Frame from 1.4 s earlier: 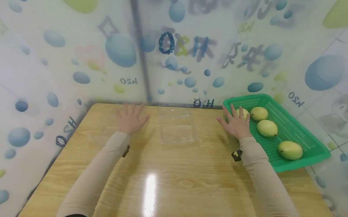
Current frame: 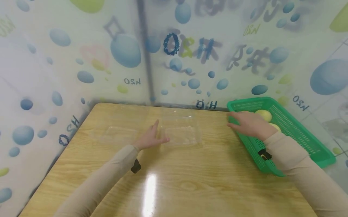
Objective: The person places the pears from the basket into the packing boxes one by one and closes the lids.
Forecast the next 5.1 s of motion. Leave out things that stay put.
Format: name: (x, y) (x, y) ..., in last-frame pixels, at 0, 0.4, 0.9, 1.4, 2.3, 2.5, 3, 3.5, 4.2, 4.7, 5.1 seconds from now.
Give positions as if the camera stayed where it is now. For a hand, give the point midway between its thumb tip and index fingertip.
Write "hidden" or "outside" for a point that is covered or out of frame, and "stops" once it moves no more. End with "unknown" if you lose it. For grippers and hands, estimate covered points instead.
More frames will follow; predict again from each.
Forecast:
small yellow pear: (246, 118) (246, 118) (246, 118) (246, 118) (246, 118) (246, 118) (245, 118) (245, 118) (247, 119) (251, 115) (248, 109)
clear plastic clamshell box: (180, 133) (181, 133) (182, 134) (184, 137) (188, 140) stops
left hand: (160, 129) (162, 132) (163, 133) (165, 135) (169, 140) stops
right hand: (224, 120) (237, 116) (250, 114) (251, 118) (245, 117) (245, 116) (244, 116) (242, 116) (243, 119) (247, 112) (245, 106)

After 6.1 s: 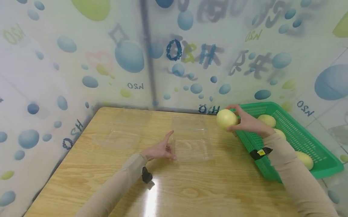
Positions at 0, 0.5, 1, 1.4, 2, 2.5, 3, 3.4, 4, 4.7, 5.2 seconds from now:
small yellow pear: (227, 119) (217, 124) (209, 130) (203, 135) (193, 143) (187, 146) stops
right hand: (224, 118) (214, 123) (206, 128) (201, 134) (191, 141) (185, 145) (183, 144) (183, 144) (184, 143) (196, 133) (207, 125)

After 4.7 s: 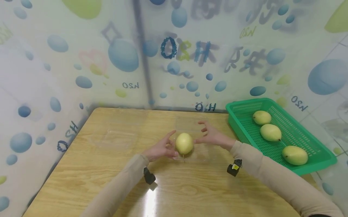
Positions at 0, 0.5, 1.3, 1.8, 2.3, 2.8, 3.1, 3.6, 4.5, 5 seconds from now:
large yellow pear: (271, 133) (271, 133) (271, 133) (271, 133) (271, 133) (271, 133) (271, 133) (271, 132) (264, 132) (262, 127)
right hand: (193, 131) (203, 122) (223, 111) (240, 105) (254, 105) (262, 115) (267, 121) (268, 124) (261, 130) (259, 125)

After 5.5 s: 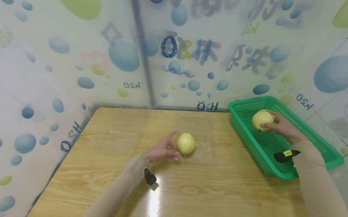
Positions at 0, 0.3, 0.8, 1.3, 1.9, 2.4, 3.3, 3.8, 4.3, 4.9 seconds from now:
large yellow pear: (263, 121) (262, 117) (254, 114) (246, 117) (237, 124) (232, 128) (224, 134) (218, 137) (211, 140) (205, 144)
right hand: (261, 118) (262, 113) (254, 109) (245, 113) (236, 119) (230, 124) (222, 129) (216, 133) (208, 136) (201, 141)

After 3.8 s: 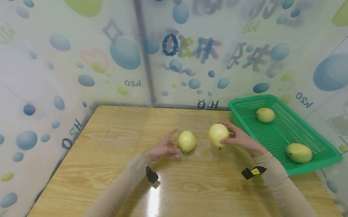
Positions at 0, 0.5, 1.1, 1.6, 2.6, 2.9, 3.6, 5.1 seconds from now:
large yellow pear: (219, 135) (212, 138) (205, 142) (205, 145) stops
right hand: (217, 131) (209, 134) (201, 139) (201, 143) (203, 139) (206, 135) (214, 127) (210, 120)

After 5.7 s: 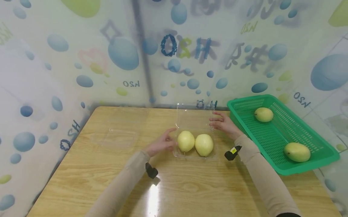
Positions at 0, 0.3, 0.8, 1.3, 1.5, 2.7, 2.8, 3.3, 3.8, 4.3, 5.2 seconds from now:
left hand: (174, 136) (172, 124) (173, 115) (176, 115) (176, 116) (172, 121) (171, 122) (172, 126) (174, 132) (173, 136) (172, 142)
right hand: (210, 117) (210, 116) (212, 116) (213, 116) (213, 117) (220, 121) (221, 122) (219, 128) (215, 136) (216, 139) (214, 148)

